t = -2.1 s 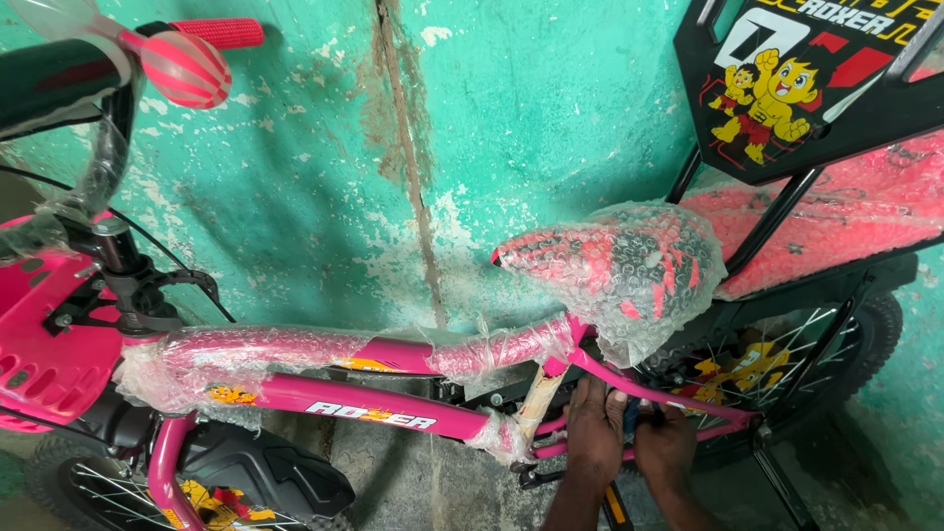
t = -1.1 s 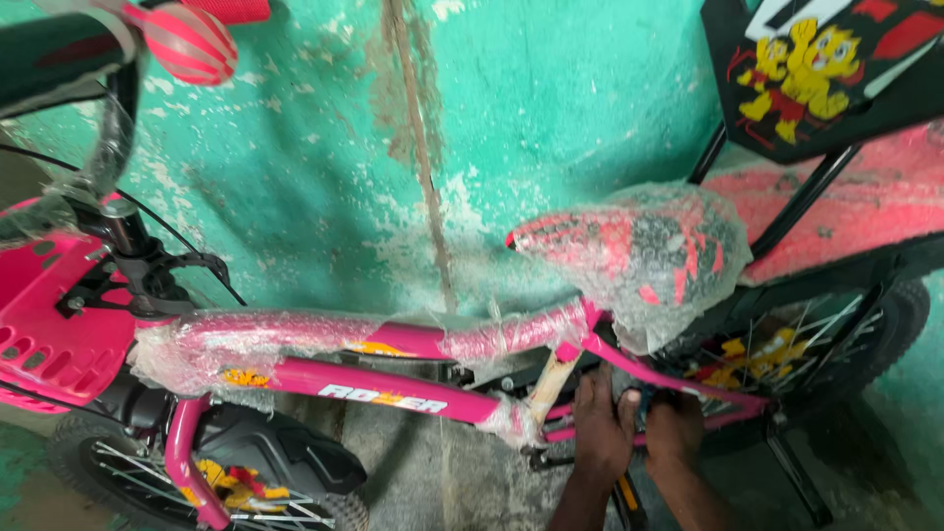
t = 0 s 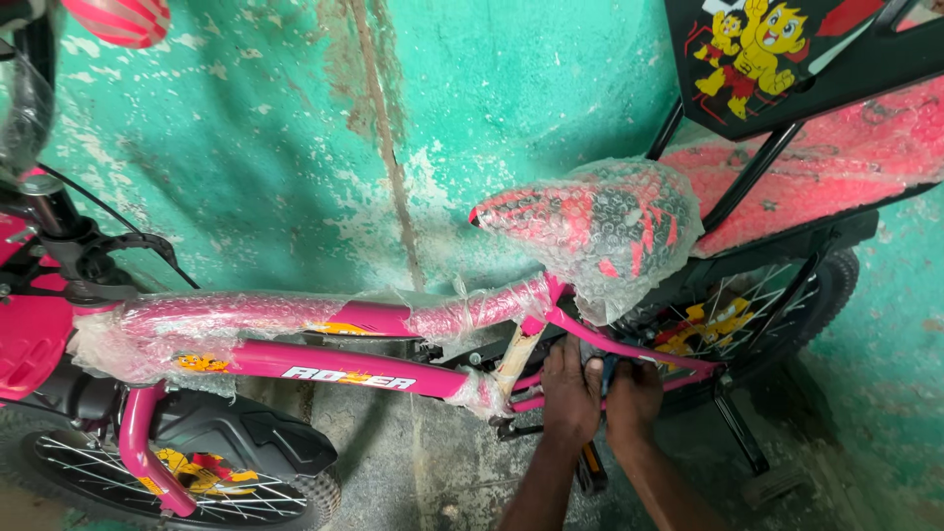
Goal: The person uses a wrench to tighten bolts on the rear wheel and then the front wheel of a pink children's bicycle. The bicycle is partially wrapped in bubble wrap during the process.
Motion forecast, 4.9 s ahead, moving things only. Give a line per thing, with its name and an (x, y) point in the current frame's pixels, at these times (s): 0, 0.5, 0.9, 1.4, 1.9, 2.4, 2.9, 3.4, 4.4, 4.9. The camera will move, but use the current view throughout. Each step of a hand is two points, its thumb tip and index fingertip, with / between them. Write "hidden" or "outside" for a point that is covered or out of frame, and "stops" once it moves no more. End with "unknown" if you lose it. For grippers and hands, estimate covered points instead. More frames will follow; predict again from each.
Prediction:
small dark blue wrench: (608, 370) (614, 378) (615, 383) (612, 378) (595, 376) (604, 372) (607, 369) (596, 379) (693, 317) (691, 318)
left hand: (598, 361)/(574, 329) (606, 364)/(597, 347) (610, 361)/(597, 339) (600, 362)/(581, 339) (585, 365)/(572, 333) (589, 369)/(573, 332) (590, 370)/(577, 332) (581, 355)/(584, 342) (664, 325)/(633, 327) (649, 332)/(625, 325)
right hand: (622, 365)/(618, 353) (610, 373)/(613, 359) (601, 372)/(601, 375) (616, 372)/(611, 367) (614, 368)/(622, 361) (610, 368)/(619, 360) (608, 375)/(615, 372) (618, 380)/(619, 372) (690, 318)/(685, 321) (680, 320)/(673, 334)

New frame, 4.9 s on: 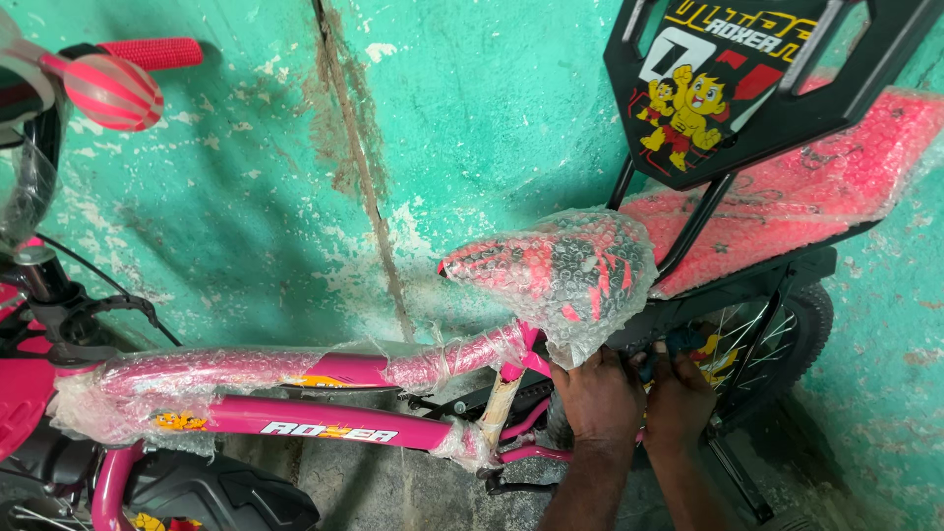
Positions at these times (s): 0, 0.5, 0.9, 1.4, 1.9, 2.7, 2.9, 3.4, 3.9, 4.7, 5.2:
small dark blue wrench: (671, 345) (663, 351) (666, 345) (671, 340) (675, 341) (669, 349) (674, 344) (676, 346) (654, 352) (650, 356) (674, 350)
left hand: (630, 361)/(607, 354) (625, 365)/(615, 350) (623, 365)/(613, 352) (634, 363)/(614, 347) (637, 384)/(614, 350) (634, 364)/(617, 350) stops
right hand: (661, 347)/(655, 362) (657, 356)/(653, 357) (663, 350)/(666, 347) (675, 335)/(679, 341) (666, 346)/(668, 347) (664, 355)/(662, 340) (671, 352)/(667, 336) (674, 347)/(671, 350) (652, 361)/(643, 366) (665, 354)/(666, 353) (679, 345)/(684, 335)

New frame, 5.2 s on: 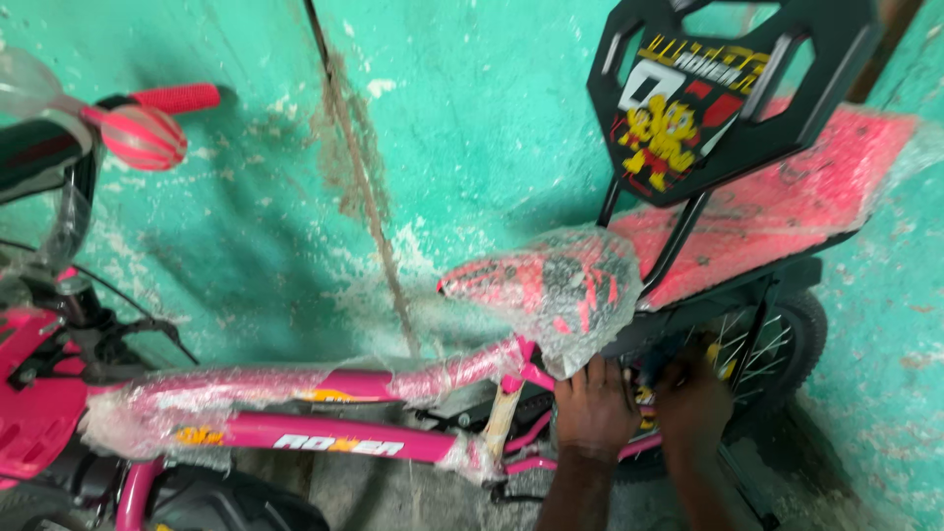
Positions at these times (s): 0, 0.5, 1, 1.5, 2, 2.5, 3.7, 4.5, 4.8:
small dark blue wrench: (667, 363) (708, 353) (675, 359) (644, 376) (642, 383) (665, 385) (643, 370) (668, 353) (650, 369)
right hand: (672, 358)/(676, 348) (712, 358)/(718, 353) (676, 374)/(679, 368) (644, 387)/(645, 368) (646, 389)/(640, 364) (673, 392)/(677, 377) (641, 383)/(635, 366) (661, 358)/(665, 366) (657, 371)/(659, 381)

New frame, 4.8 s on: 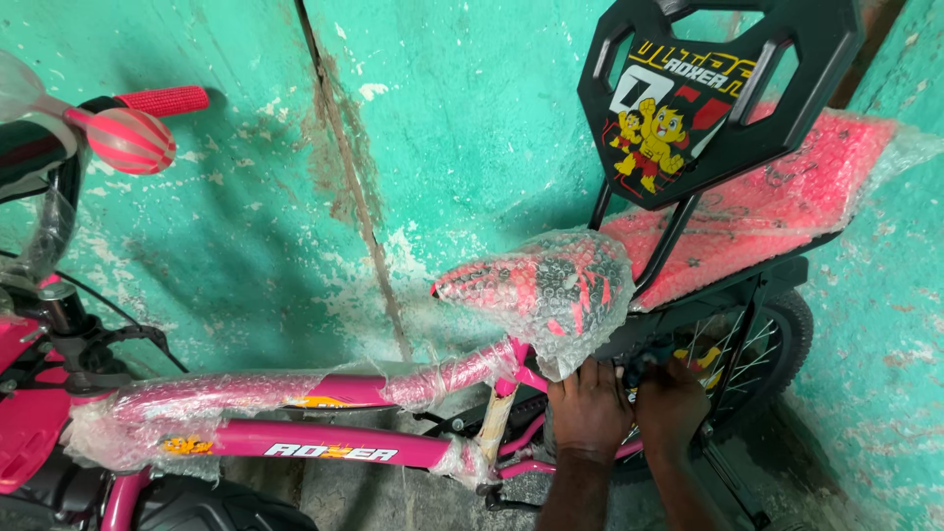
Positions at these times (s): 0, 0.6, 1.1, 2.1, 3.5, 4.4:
small dark blue wrench: (646, 367) (642, 370) (642, 369) (649, 366) (640, 375) (679, 350)
right hand: (653, 369)/(655, 379) (647, 376)/(647, 364) (651, 377)/(651, 377) (654, 365)/(656, 366) (644, 368)/(643, 375) (674, 357)/(673, 350)

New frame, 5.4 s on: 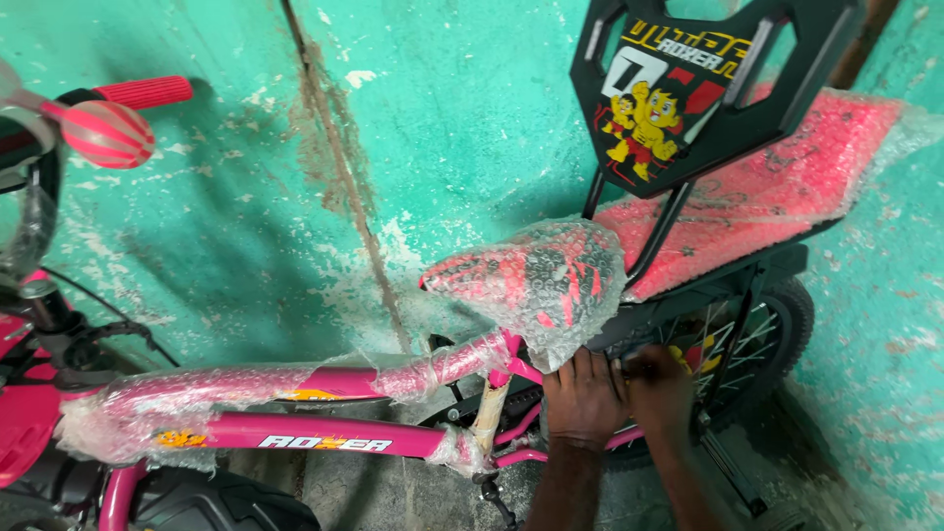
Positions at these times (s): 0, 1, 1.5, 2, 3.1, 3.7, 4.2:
small dark blue wrench: (634, 364) (636, 362) (633, 370) (637, 366) (659, 349) (650, 343) (690, 348)
right hand: (637, 359)/(638, 352) (638, 357)/(642, 357) (631, 371)/(631, 356) (634, 371)/(635, 360) (650, 341)/(653, 341) (670, 324)/(676, 321) (673, 345)/(689, 344)

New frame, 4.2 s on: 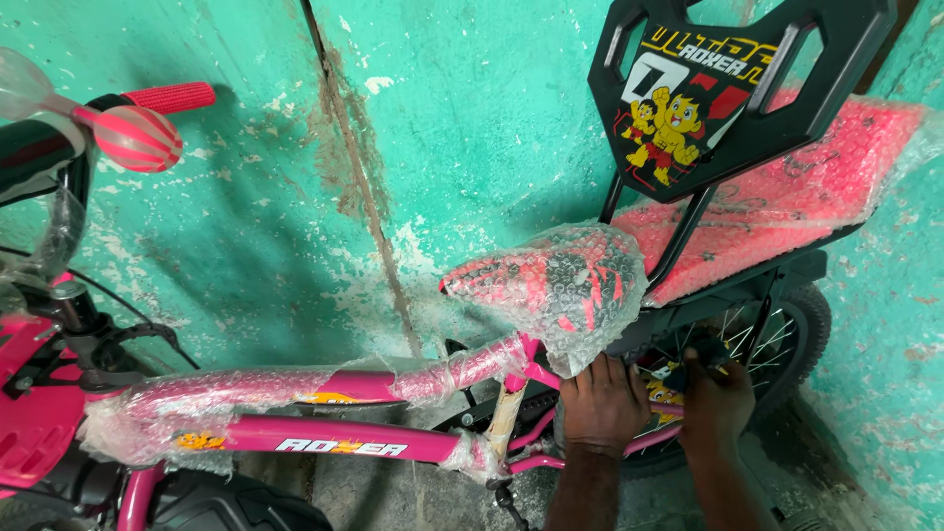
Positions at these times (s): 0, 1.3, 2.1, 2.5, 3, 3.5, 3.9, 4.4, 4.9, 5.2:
small dark blue wrench: (705, 355) (699, 340) (680, 347) (651, 359) (644, 370) (640, 367) (661, 355) (643, 367) (696, 342) (714, 360)
right hand: (688, 352)/(704, 351) (690, 334)/(702, 333) (715, 341)/(698, 339) (673, 353)/(665, 358) (661, 358)/(661, 351) (649, 360)/(644, 351) (655, 357)/(662, 359) (650, 352)/(648, 342) (695, 340)/(705, 334) (708, 353)/(719, 350)

